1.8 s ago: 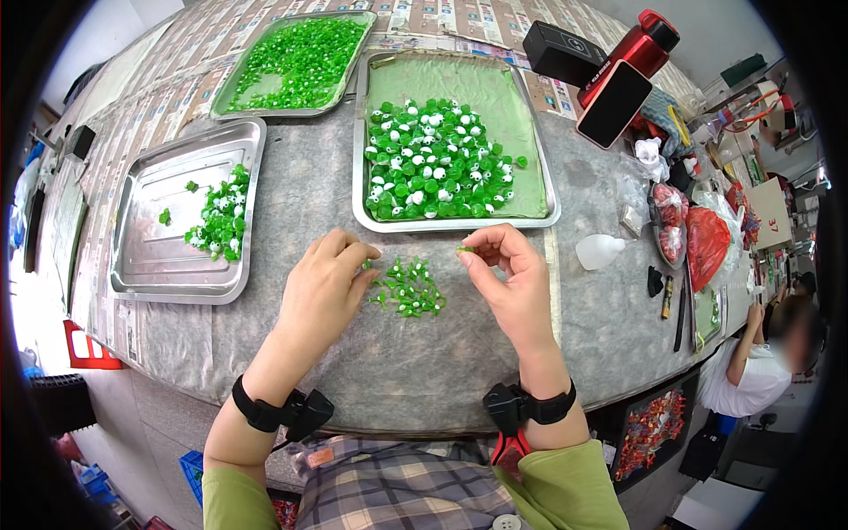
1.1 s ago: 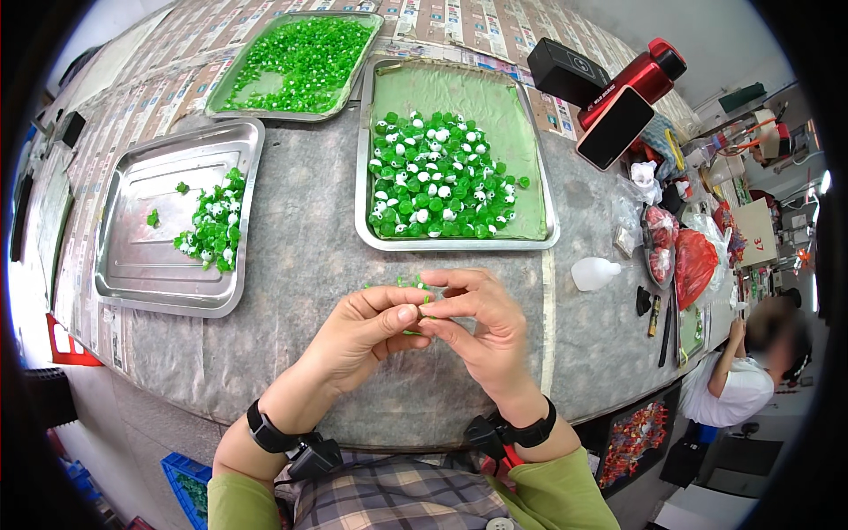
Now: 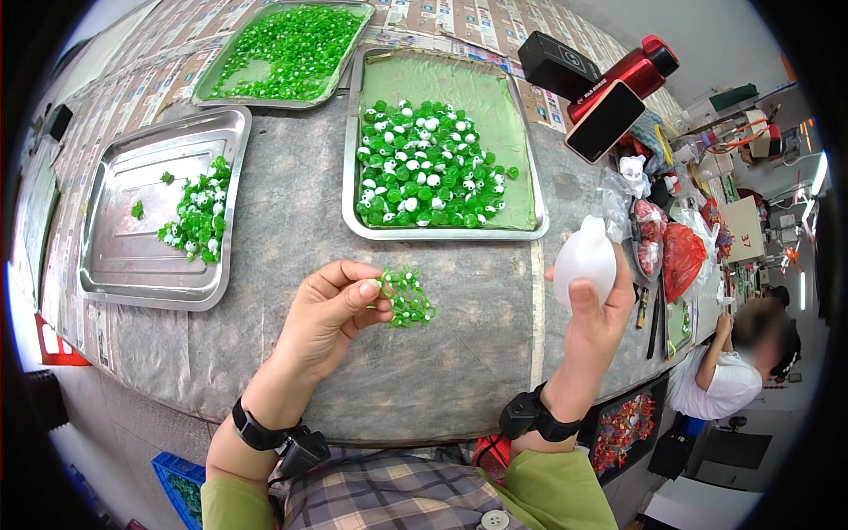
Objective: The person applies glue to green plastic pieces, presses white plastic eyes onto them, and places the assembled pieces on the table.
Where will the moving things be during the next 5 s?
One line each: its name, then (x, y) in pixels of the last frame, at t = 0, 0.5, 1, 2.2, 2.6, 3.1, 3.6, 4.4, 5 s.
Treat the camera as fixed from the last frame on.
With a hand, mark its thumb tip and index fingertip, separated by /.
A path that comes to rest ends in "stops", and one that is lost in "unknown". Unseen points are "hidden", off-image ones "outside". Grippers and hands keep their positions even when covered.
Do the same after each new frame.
white plastic glue bottle: (584, 264) (526, 311) (504, 308) (532, 299) (599, 244) (593, 261) stops
small green plastic piece: (383, 281) (392, 287) (394, 288) (392, 284) (379, 279) (370, 278) (378, 280) (397, 290) (403, 304)
green and white plastic eye: (513, 172) (513, 172) (513, 172) (513, 172) (513, 172) (513, 172) (507, 201) (409, 293) (415, 301)
left hand: (369, 281)/(375, 278) (375, 285)/(385, 281) (376, 286)/(386, 286) (377, 285)/(383, 271) (369, 281)/(372, 271) (361, 280)/(364, 270) (364, 282)/(371, 272) (386, 293)/(390, 284) (399, 312)/(394, 302)
right hand: (575, 285)/(581, 247) (501, 350)/(546, 279) (470, 342)/(525, 280) (507, 323)/(545, 280) (592, 249)/(602, 232) (571, 206)/(584, 182) (510, 209)/(512, 192) (421, 303)/(413, 279) (426, 302)/(410, 286)

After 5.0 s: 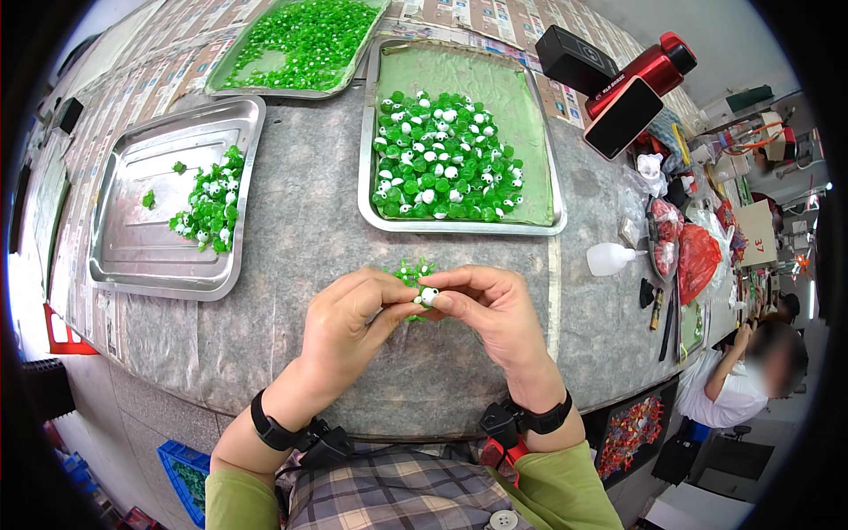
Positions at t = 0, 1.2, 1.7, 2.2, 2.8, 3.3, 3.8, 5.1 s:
white plastic glue bottle: (610, 258) (610, 258) (610, 258) (621, 247) (542, 299) (522, 304) (528, 294) (604, 262)
small green plastic piece: hidden (438, 288) (387, 270) (403, 277) (405, 285) (411, 290) (409, 287) (398, 276)
left hand: (413, 306)/(408, 296) (423, 311)/(428, 276) (383, 274)/(390, 260) (391, 277)/(404, 263) (392, 284)/(399, 279) (396, 287)/(403, 284) (396, 285)/(404, 287) (390, 279)/(389, 269)
right hand: (441, 297)/(425, 280) (452, 282)/(447, 276) (658, 254)/(672, 246) (616, 246)/(622, 231) (540, 339)/(572, 265) (498, 339)/(548, 275) (534, 324)/(556, 267) (599, 259)/(613, 242)

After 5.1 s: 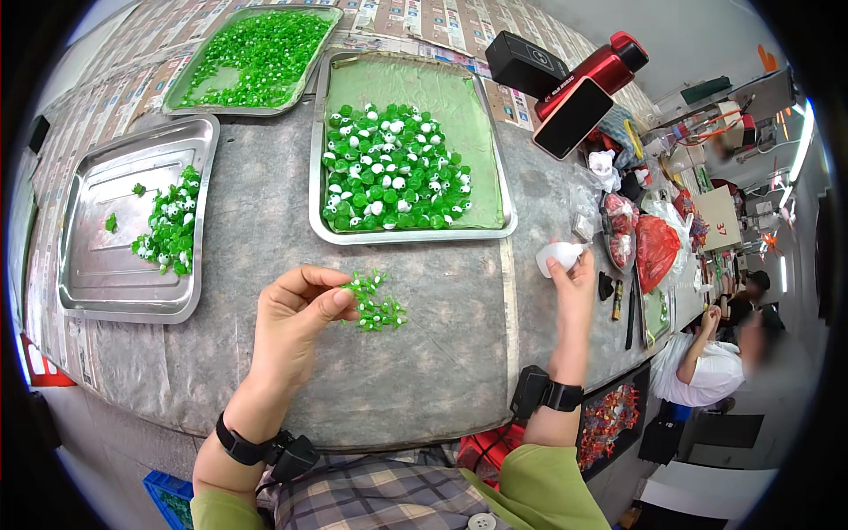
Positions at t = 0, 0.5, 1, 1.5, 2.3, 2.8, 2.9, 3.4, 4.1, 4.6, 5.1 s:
white plastic glue bottle: (558, 258) (557, 259) (557, 259) (557, 259) (557, 259) (557, 259) (557, 259) (557, 259) (557, 259) (557, 259) (571, 240)
small green plastic piece: (352, 288) (354, 284) (366, 294) (360, 286) (369, 306) (372, 306) (370, 306) hidden hidden hidden hidden
green and white plastic eye: hidden hidden (403, 268) (386, 282) (381, 303) (381, 304) (379, 301) hidden hidden hidden hidden
small green plastic piece: hidden hidden hidden hidden hidden hidden hidden (401, 306) (395, 324) (340, 275) (347, 280)
left hand: (345, 291)/(344, 281) (341, 288)/(342, 279) (353, 296)/(358, 289) (346, 290)/(349, 281) (364, 313)/(359, 306) (369, 316)/(361, 308) (367, 314)/(359, 306) (188, 234)/(162, 215) (376, 328)/(392, 309) (334, 281)/(343, 264) (336, 282)/(349, 265)
right hand: (553, 256)/(567, 238) (480, 214)/(479, 202) (409, 275)/(402, 247) (392, 295)/(387, 268) (387, 308)/(376, 283) (390, 307)/(377, 291) (388, 304)/(375, 288) (417, 302)/(421, 292) (397, 322)/(400, 312) (581, 255)/(596, 248) (573, 255)/(566, 223)

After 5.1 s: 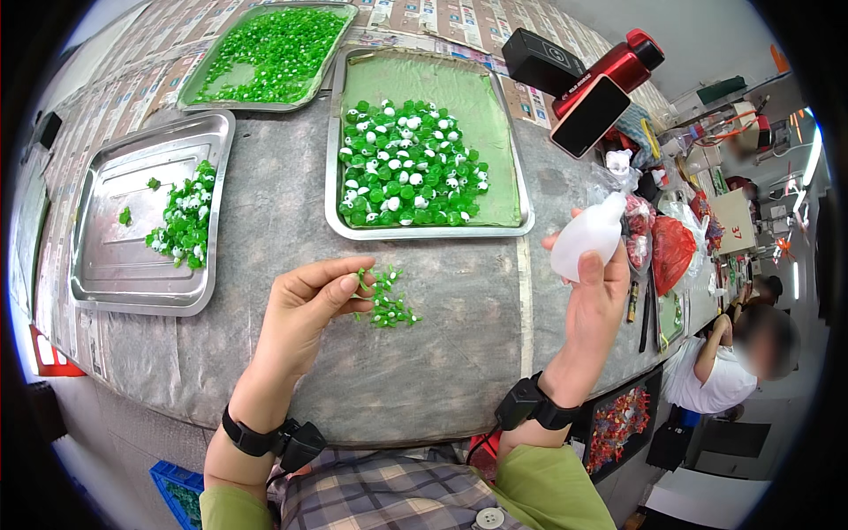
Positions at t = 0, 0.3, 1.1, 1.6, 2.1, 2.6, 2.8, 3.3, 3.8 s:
white plastic glue bottle: (588, 238) (531, 278) (485, 303) (505, 303) (484, 300) (579, 232) (574, 253) stops
small green plastic piece: (362, 276) (375, 283) (380, 288) (378, 287) (372, 283) (363, 279) (364, 278) (367, 281) (370, 285)
green and white plastic eye: hidden hidden hidden hidden hidden hidden hidden (487, 186) (430, 255)
left hand: (351, 278)/(364, 261) (357, 281)/(368, 270) (361, 287)/(368, 284) (360, 286)/(369, 285) (360, 285)/(362, 271) (352, 283)/(354, 270) (354, 282)/(355, 269) unknown
right hand: (590, 255)/(583, 222) (533, 306)/(554, 250) (462, 334)/(505, 275) (504, 332)/(524, 275) (470, 326)/(506, 275) (572, 239)/(585, 222) (568, 253)/(584, 236) (495, 196)/(499, 186) (443, 262)/(441, 243)

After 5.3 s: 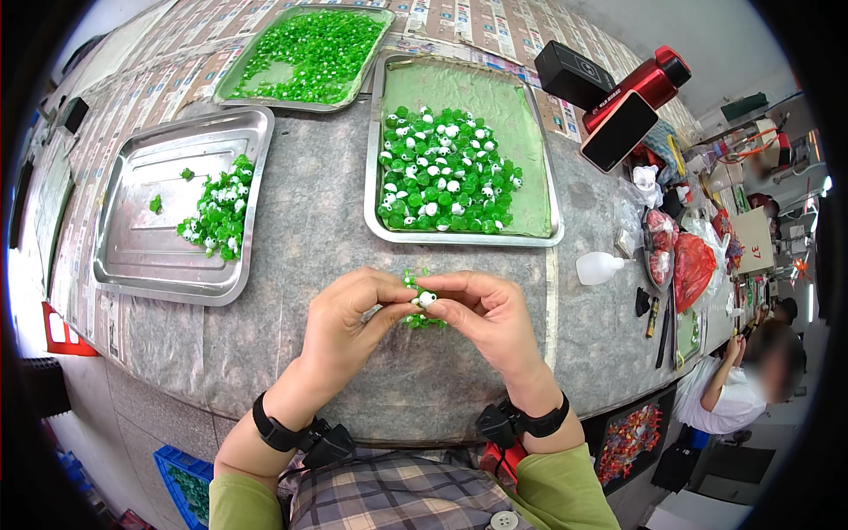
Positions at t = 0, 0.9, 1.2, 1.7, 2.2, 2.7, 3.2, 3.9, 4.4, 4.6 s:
yellow tape strip: hidden (672, 359) (672, 359) (672, 359) (669, 369) (707, 369) (551, 331) (392, 314) (402, 318) (406, 318)
left hand: (409, 307)/(407, 296) (185, 201)/(171, 184) (194, 188)/(185, 167) (199, 189)/(193, 165) (200, 193)/(194, 168) (211, 193)/(206, 166) (455, 334)/(486, 296) (383, 298)/(386, 283) (389, 300)/(395, 284) (382, 300)/(397, 284)
right hand: (435, 304)/(424, 278) (688, 340)/(681, 337) (661, 396)/(661, 392) (651, 389)/(651, 383) (651, 390)/(650, 388) (706, 384)/(704, 380) (591, 358)/(536, 340) (465, 328)/(416, 313) (448, 312)/(410, 316) (439, 314)/(408, 320)

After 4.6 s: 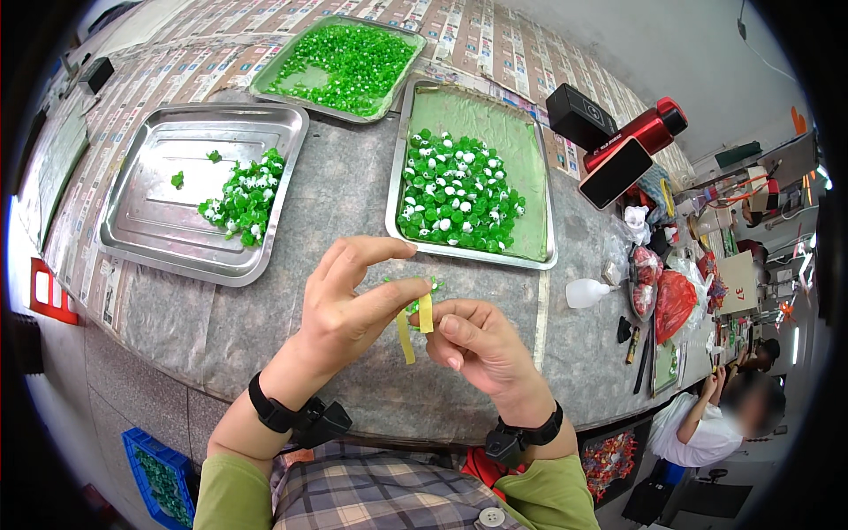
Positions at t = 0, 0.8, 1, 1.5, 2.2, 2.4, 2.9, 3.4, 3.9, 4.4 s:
yellow tape strip: (425, 311) (430, 309) (434, 314) (425, 313) (425, 309) (425, 309) (425, 310) (428, 307) (440, 310) (447, 310)
right hand: (451, 313)/(420, 318) (436, 324)/(427, 318) (440, 327)/(432, 322) (444, 317)/(422, 313) (452, 306)/(422, 302) (451, 307)/(421, 302) (441, 316)/(421, 308) (433, 321)/(420, 314) (447, 326)/(434, 322) (470, 306)/(442, 312)

